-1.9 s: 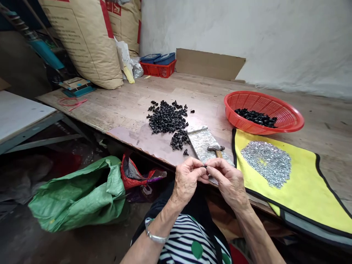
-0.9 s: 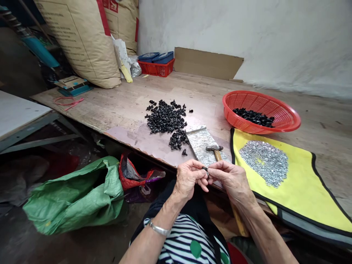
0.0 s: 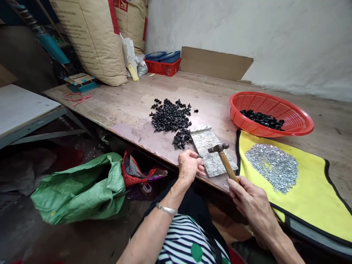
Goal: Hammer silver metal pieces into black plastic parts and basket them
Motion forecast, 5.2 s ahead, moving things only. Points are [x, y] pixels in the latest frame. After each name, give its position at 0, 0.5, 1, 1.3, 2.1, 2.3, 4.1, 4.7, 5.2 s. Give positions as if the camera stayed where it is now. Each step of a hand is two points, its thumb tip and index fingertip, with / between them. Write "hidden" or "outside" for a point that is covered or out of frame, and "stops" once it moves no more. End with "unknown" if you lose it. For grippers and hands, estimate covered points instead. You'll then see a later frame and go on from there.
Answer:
wooden-handled hammer: [232, 176] [224, 176] [232, 174] [229, 174] [234, 176] [225, 178] [229, 178] stops
small black plastic part: [188, 152] [188, 152] [188, 152] [188, 152] [188, 152] [188, 152] [188, 152] [190, 150] [217, 171]
left hand: [204, 160]/[198, 156] [202, 161]/[198, 158] [202, 161]/[198, 157] [203, 162]/[197, 156] [203, 163]/[196, 156] [204, 162]/[197, 157] [183, 166]/[182, 166] [189, 152]/[189, 154] [218, 172]/[211, 168]
right hand: [226, 179]/[231, 190] [227, 182]/[224, 175] [230, 181]/[230, 173] [228, 182]/[228, 171] [228, 184]/[231, 172] [223, 185]/[223, 176] [280, 143]/[283, 145] [276, 168]/[275, 170] [249, 179]/[249, 180]

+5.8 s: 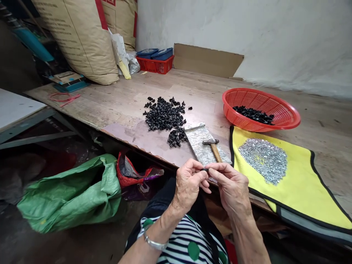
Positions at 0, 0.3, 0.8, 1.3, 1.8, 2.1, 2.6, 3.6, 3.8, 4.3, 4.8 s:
wooden-handled hammer: [222, 170] [222, 170] [222, 170] [222, 170] [222, 170] [224, 175] [228, 183] [222, 169] [218, 172] [236, 167] [225, 173]
small black plastic part: [206, 170] [204, 171] [204, 173] [205, 170] [201, 168] [194, 159] [193, 155] stops
left hand: [209, 172]/[205, 170] [208, 173]/[203, 172] [209, 175]/[206, 173] [208, 172]/[204, 171] [204, 169]/[199, 169] [198, 160]/[193, 160] [196, 157]/[193, 155] stops
right hand: [210, 169]/[211, 167] [207, 171]/[208, 169] [207, 173]/[210, 171] [207, 171]/[210, 169] [206, 167]/[207, 164] [215, 166]/[221, 165] [218, 172]/[220, 174] [222, 175]/[220, 166] [219, 177]/[217, 169] [227, 175]/[229, 161] [223, 177]/[220, 168]

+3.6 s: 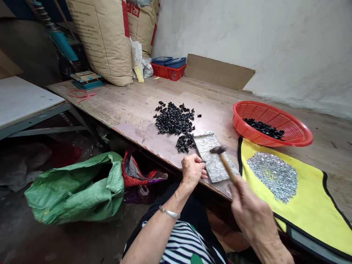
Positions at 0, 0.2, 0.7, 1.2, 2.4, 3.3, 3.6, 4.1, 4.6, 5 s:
wooden-handled hammer: [233, 179] [228, 182] [248, 179] [235, 184] [225, 182] [232, 192] [229, 197] [229, 185] stops
small black plastic part: [203, 162] [203, 161] [204, 162] [203, 163] [203, 160] [202, 162] [199, 174] [209, 187] stops
left hand: [205, 165]/[203, 164] [206, 165]/[203, 164] [206, 164]/[203, 163] [207, 164]/[203, 163] [204, 164]/[203, 163] [205, 165]/[200, 164] [199, 172]/[195, 174] [208, 191]/[204, 192] [208, 189]/[206, 197] [207, 187]/[212, 194]
right hand: [233, 185]/[230, 176] [228, 187]/[226, 179] [239, 185]/[240, 172] [232, 187]/[229, 178] [230, 185]/[229, 173] [226, 183]/[225, 171] [227, 184]/[226, 187] [218, 185]/[211, 186] [212, 192]/[211, 188] [212, 192]/[212, 186]

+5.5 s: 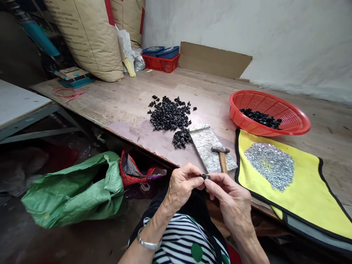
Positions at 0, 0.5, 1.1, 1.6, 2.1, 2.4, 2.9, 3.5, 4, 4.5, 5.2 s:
wooden-handled hammer: [226, 177] [228, 187] [228, 180] [221, 177] [230, 177] [231, 186] [227, 177] [230, 181] stops
small black plastic part: [205, 177] [201, 159] [201, 158] [200, 158] [199, 157] [201, 163] [198, 173] [202, 178] [214, 172] hidden hidden
left hand: [205, 178]/[203, 178] [201, 161]/[198, 158] [200, 160]/[198, 157] [200, 160]/[198, 157] [201, 159]/[198, 157] [201, 164]/[198, 163] [197, 175]/[196, 178] [201, 180]/[200, 183] [202, 180]/[197, 173] [176, 157]/[178, 156] [183, 148]/[178, 147]
right hand: [206, 179]/[204, 179] [220, 177]/[226, 181] [225, 181]/[223, 181] [227, 179]/[224, 173] [222, 178]/[221, 175] [222, 171]/[223, 166] [222, 175]/[220, 171] [204, 183]/[198, 175] [222, 165]/[222, 176] [266, 150]/[267, 151] [258, 167]/[259, 170]

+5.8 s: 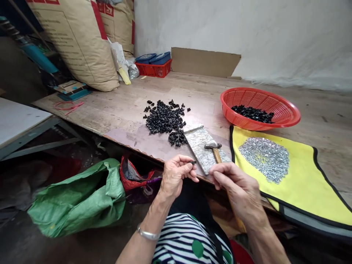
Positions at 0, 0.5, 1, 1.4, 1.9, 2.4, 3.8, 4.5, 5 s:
wooden-handled hammer: [224, 176] [224, 176] [224, 176] [224, 176] [224, 176] [224, 176] [229, 186] [215, 175] [222, 169]
small black plastic part: [194, 162] [197, 168] [200, 173] [200, 176] [201, 176] [199, 176] [195, 157] stops
left hand: [194, 163]/[192, 161] [198, 170]/[194, 168] [202, 175]/[199, 174] [203, 176]/[200, 177] [205, 179]/[203, 178] [202, 177]/[199, 178] [196, 158]/[193, 156] stops
right hand: [214, 172]/[212, 174] [201, 169]/[204, 172] [202, 173]/[202, 170] [202, 177]/[204, 175] [204, 177]/[208, 175] [201, 176]/[204, 174] [219, 178]/[220, 179] [219, 177]/[221, 179] [221, 177]/[222, 169]

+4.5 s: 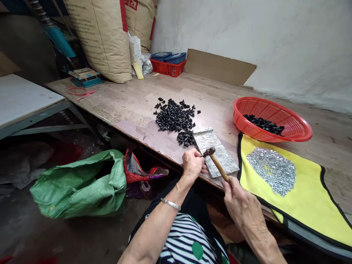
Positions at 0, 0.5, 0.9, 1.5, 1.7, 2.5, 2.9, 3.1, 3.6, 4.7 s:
wooden-handled hammer: [225, 177] [234, 173] [245, 173] [226, 177] [232, 185] [230, 178] stops
small black plastic part: [203, 156] [204, 156] [203, 156] [202, 157] [201, 156] [205, 170] [208, 175] [208, 178] hidden hidden
left hand: [204, 159]/[202, 157] [205, 159]/[202, 157] [205, 159]/[202, 157] [205, 158]/[201, 157] [205, 156]/[199, 156] [205, 171]/[199, 171] [207, 180]/[205, 181] [207, 181]/[206, 180] [186, 149]/[186, 151] [184, 140]/[182, 144]
right hand: [229, 181]/[229, 183] [231, 181]/[232, 173] [234, 180]/[236, 169] [223, 180]/[222, 173] [225, 175]/[225, 168] [213, 168]/[206, 175] [211, 175]/[209, 181] [209, 171]/[212, 182] [256, 156]/[256, 158] [267, 171]/[265, 172]

